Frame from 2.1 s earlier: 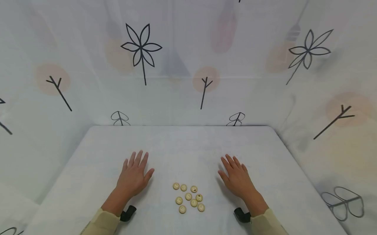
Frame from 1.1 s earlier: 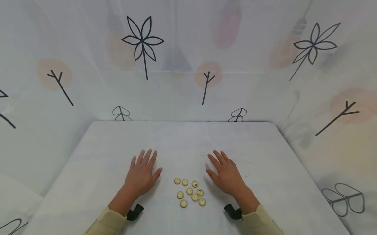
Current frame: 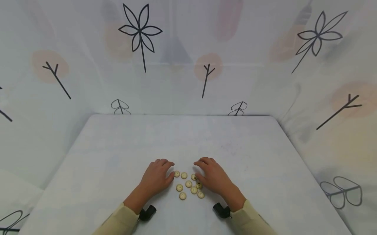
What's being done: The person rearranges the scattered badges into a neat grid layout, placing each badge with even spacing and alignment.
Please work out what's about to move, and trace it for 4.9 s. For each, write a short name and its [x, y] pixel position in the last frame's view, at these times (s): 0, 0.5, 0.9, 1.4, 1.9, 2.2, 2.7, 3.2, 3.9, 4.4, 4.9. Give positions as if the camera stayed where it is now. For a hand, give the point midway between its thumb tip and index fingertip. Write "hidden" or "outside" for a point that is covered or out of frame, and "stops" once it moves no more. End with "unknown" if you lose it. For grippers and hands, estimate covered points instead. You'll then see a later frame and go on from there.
round cream badge with dark mark: [194, 177] [194, 177] [193, 176] [193, 176] [194, 176] [193, 176] [196, 172] [204, 165] [215, 155] [223, 149] [231, 148]
right hand: [200, 171] [198, 175] [198, 177] [197, 178] [197, 179] [197, 179] [200, 174] [208, 167] [219, 158] [227, 150] [234, 150]

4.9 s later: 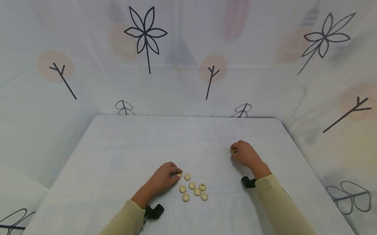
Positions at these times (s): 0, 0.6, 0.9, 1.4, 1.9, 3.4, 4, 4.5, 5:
right hand: [238, 152] [241, 153] [241, 154] [241, 153] [238, 154] [208, 182] [206, 191] stops

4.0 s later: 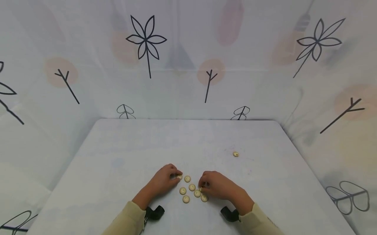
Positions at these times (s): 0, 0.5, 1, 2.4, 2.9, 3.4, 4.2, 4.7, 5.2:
round cream badge with dark mark: [202, 189] [202, 188] [202, 188] [215, 169] [222, 160] [226, 156] stops
right hand: [205, 191] [205, 192] [205, 191] [219, 171] [225, 163] [229, 159] [233, 155] stops

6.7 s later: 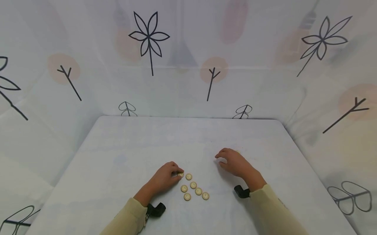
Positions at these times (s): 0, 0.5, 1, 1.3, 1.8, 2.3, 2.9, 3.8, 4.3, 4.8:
round cream badge: [206, 196] [206, 196] [206, 196] [206, 196] [206, 196] [205, 195] [205, 194] [211, 180] [216, 171] [223, 162]
right hand: [224, 163] [216, 172] [212, 184] [210, 190] [209, 197] [208, 199] [208, 198] [214, 184] [220, 176] [227, 166]

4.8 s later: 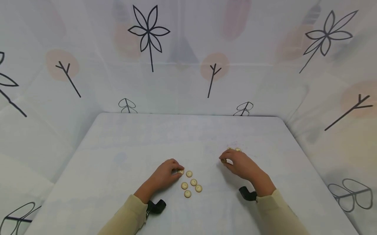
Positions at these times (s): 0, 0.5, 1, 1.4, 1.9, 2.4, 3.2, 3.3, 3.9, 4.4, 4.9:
round cream badge: [223, 160] [231, 155] [238, 151] [243, 148] [246, 149] stops
right hand: [227, 164] [235, 158] [243, 153] [247, 150] [249, 151] [249, 151] [249, 152] [250, 152] [252, 153] [245, 155] [234, 159]

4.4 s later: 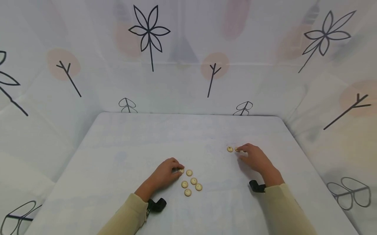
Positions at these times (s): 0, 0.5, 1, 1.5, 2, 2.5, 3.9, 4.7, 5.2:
round cream badge: [199, 187] [199, 187] [199, 187] [199, 187] [199, 187] [199, 187] [208, 177] [221, 167] [229, 162]
right hand: [244, 155] [234, 158] [222, 166] [213, 176] [204, 187] [201, 191] [211, 181] [224, 171] [233, 165]

